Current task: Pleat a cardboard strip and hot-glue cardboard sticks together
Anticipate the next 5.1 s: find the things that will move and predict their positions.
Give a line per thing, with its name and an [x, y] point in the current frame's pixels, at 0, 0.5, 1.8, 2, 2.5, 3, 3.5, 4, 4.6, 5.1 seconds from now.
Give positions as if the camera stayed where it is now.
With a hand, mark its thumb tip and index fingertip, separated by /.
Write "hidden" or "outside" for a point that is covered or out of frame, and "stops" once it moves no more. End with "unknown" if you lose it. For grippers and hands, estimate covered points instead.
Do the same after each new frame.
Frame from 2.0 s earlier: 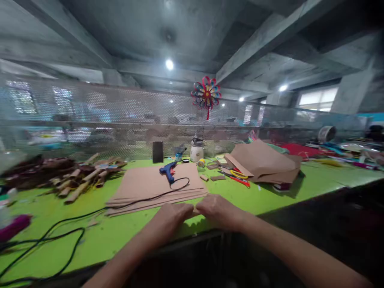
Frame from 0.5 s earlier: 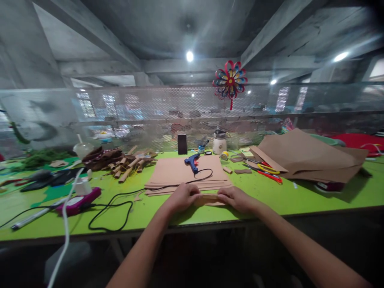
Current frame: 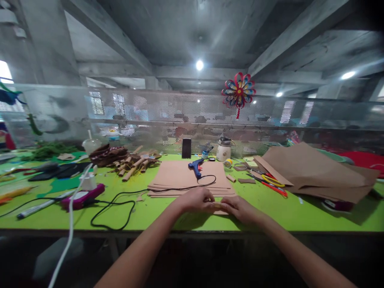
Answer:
brown cardboard strip: [218, 210] [219, 205] [219, 202] [218, 202] [210, 183] [210, 204] [218, 216] [217, 218] stops
left hand: [204, 208]/[200, 210] [203, 205]/[201, 206] [196, 199]/[192, 202] [196, 199]/[191, 202] [196, 180]/[194, 189] [201, 202]/[199, 205] [202, 214]/[201, 217] [204, 214]/[203, 217] [204, 215]/[202, 216] [202, 216]/[200, 219]
right hand: [209, 206]/[214, 214] [214, 204]/[217, 211] [220, 196]/[213, 195] [217, 200]/[215, 203] [206, 194]/[206, 198] [204, 208]/[202, 200] [209, 212]/[208, 215] [206, 214]/[204, 216] [206, 217]/[207, 217] [206, 217]/[210, 219]

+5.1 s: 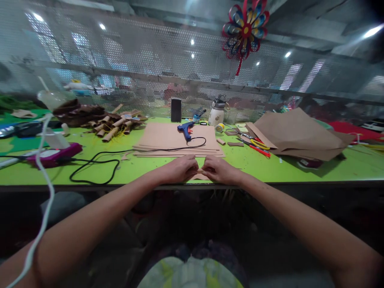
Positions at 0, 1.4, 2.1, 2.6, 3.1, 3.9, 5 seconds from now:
brown cardboard strip: [200, 175] [200, 174] [200, 174] [198, 174] [199, 174] [203, 174] [208, 173]
left hand: [187, 173]/[185, 176] [180, 172]/[178, 175] [180, 173]/[178, 178] [174, 175]/[177, 180] [176, 174]/[177, 179] [186, 169]/[180, 173] [193, 175]/[187, 179]
right hand: [191, 174]/[194, 176] [199, 175]/[199, 178] [200, 175]/[198, 177] [201, 177]/[200, 178] [207, 177]/[198, 179] [203, 177]/[203, 178] [202, 172]/[199, 171]

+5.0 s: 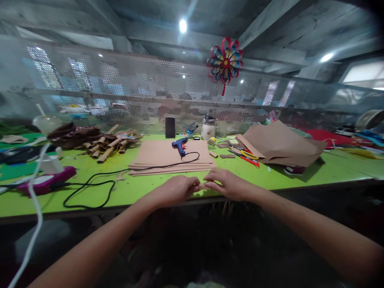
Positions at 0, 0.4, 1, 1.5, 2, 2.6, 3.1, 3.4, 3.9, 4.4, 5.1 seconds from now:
brown cardboard strip: [202, 186] [205, 193] [202, 195] [201, 194] [197, 185] [194, 176] [194, 177] [193, 178] stops
left hand: [188, 190]/[183, 194] [186, 197]/[184, 201] [190, 199]/[185, 206] [186, 197]/[181, 204] [182, 187]/[183, 189] [182, 177]/[176, 183] [181, 176]/[180, 179] [181, 177]/[177, 182] [178, 180]/[176, 185] [181, 181]/[179, 182] [176, 183]/[175, 183]
right hand: [196, 186]/[193, 185] [200, 194]/[197, 197] [196, 198]/[196, 200] [196, 195]/[200, 199] [191, 188]/[191, 189] [186, 178]/[188, 181] [187, 177]/[187, 179] [187, 179]/[187, 182] [189, 181]/[190, 185] stops

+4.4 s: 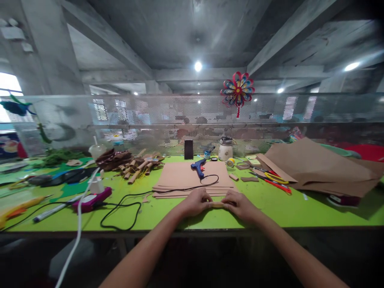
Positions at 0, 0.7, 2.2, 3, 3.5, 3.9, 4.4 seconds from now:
brown cardboard strip: [216, 205] [215, 205] [228, 199] [218, 214] [232, 217] [226, 211] [219, 211]
left hand: [203, 207]/[201, 207] [197, 208]/[196, 208] [217, 209]/[219, 198] [213, 206]/[217, 210] [209, 206]/[210, 200] [201, 206]/[208, 196] [201, 210]/[205, 206]
right hand: [211, 206]/[210, 209] [212, 207]/[210, 209] [220, 195]/[219, 196] [213, 207]/[207, 203] [213, 205]/[213, 208] [207, 209]/[207, 212] [215, 213]/[213, 213]

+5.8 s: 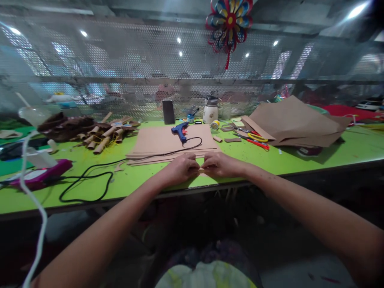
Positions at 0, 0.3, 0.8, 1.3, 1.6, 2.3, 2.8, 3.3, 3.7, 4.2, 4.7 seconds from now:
right hand: [194, 172]/[192, 173] [193, 172]/[194, 174] [192, 171]/[192, 173] [195, 171]/[191, 171] [194, 170]/[197, 174] [198, 171]/[197, 173] [197, 171]/[200, 172] [195, 172]/[200, 172] [206, 171]/[203, 173] [202, 171]/[206, 173] [209, 171]/[205, 173]

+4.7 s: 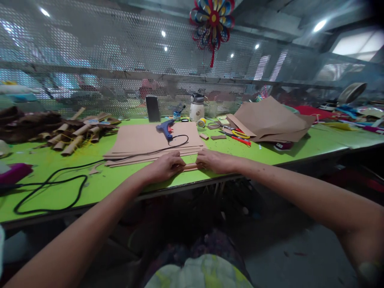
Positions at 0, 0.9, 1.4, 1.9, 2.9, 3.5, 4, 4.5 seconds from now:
right hand: [194, 168]/[191, 170] [190, 167]/[190, 169] [198, 169]/[192, 172] [202, 169]/[193, 174] [178, 171]/[181, 171] [198, 170]/[191, 172] [201, 169]/[193, 172] [186, 176]/[187, 170]

